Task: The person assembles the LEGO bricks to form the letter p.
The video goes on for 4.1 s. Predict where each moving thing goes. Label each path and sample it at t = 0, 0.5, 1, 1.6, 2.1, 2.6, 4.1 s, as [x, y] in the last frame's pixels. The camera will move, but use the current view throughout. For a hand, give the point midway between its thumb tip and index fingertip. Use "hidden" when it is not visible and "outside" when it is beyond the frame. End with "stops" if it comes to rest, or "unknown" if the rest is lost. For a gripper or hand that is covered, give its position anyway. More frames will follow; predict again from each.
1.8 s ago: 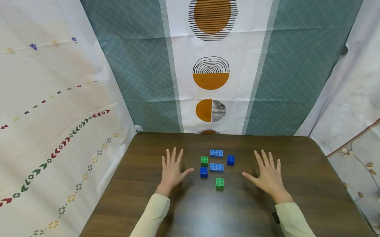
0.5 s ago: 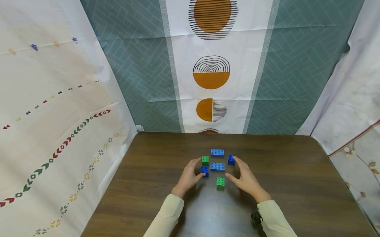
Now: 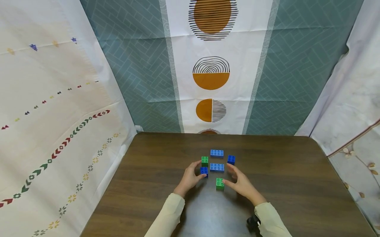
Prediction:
right hand: [223, 173] [220, 179] [219, 183] [220, 183] [218, 180] [215, 178] [216, 178]

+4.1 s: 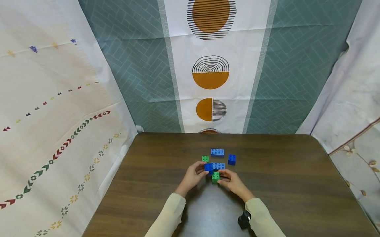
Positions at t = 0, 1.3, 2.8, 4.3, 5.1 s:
dark blue square LEGO brick: [209, 169] [214, 173] stops
left hand: [207, 168] [213, 172] stops
right hand: [216, 177] [216, 177] [217, 177] [217, 177] [223, 168]

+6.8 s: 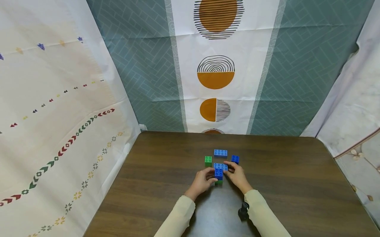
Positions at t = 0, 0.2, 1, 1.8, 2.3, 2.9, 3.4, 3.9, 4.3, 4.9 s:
light blue long LEGO brick: [221, 167] [221, 167] [223, 167] [230, 168] [234, 169] [231, 168] [226, 170] stops
right hand: [223, 168] [223, 168] [225, 168] [233, 168] [236, 169] [234, 169] [228, 170] [225, 171] [223, 170] [221, 170]

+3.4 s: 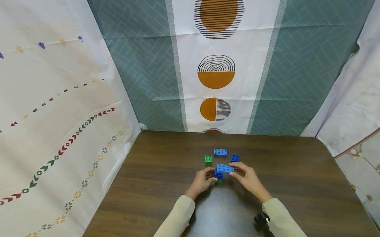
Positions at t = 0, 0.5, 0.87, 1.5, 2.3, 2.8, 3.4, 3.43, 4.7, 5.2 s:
right hand: [228, 169] [225, 170] [223, 170] [221, 170] [219, 170] stops

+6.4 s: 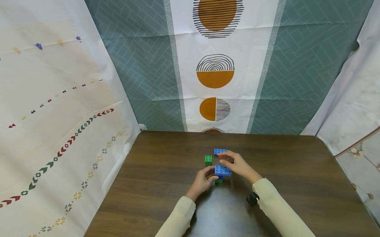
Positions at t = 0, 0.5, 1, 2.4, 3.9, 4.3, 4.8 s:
green square LEGO brick: [208, 161] [208, 161] [208, 161] [208, 160] [217, 154] [221, 155] [222, 157]
right hand: [217, 159] [215, 152] [211, 154] [208, 159] [216, 153] [221, 153] [223, 155]

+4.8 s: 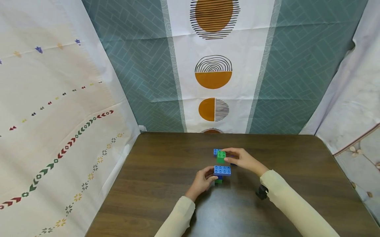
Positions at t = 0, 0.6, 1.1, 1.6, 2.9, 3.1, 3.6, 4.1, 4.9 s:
green square LEGO brick: [221, 157] [220, 162] [219, 164] stops
right hand: [221, 155] [220, 160] [219, 163] [218, 165] stops

